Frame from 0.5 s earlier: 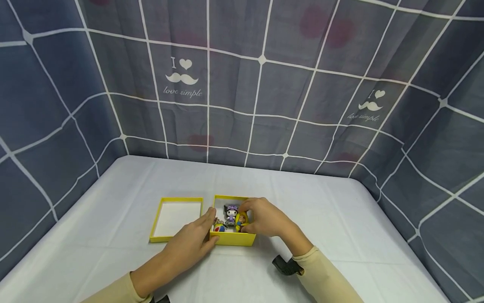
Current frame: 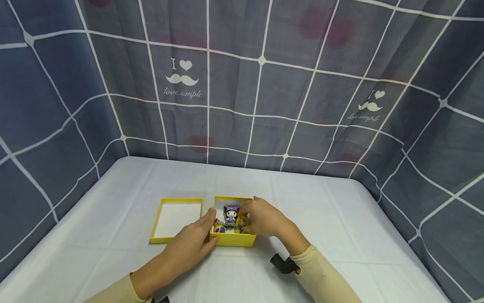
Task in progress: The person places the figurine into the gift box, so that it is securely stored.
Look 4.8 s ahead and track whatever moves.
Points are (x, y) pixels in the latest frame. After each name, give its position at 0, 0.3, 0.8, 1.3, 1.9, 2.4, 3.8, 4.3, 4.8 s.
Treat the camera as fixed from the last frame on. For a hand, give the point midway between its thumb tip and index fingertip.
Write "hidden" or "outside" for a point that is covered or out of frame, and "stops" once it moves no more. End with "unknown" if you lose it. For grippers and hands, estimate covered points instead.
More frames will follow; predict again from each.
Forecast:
yellow gift box lid with white inside: (178, 220) (178, 220) (178, 220) (178, 220) (178, 220) (178, 220) (177, 219) (173, 211) (170, 202)
right hand: (239, 228) (239, 229) (236, 224) (237, 217) (228, 218) (204, 213) (185, 228) (181, 220) (189, 208)

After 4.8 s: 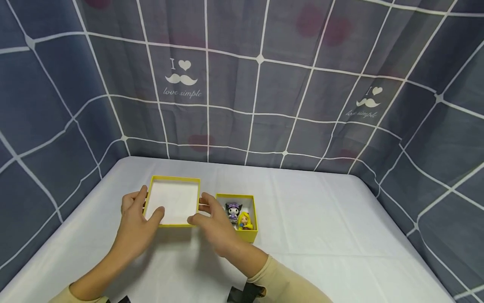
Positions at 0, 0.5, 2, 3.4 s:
yellow gift box lid with white inside: (172, 201) (199, 187) (235, 187) (236, 207)
left hand: (148, 196) (176, 186) (210, 195) (213, 231)
right hand: (191, 207) (215, 192) (254, 196) (256, 227)

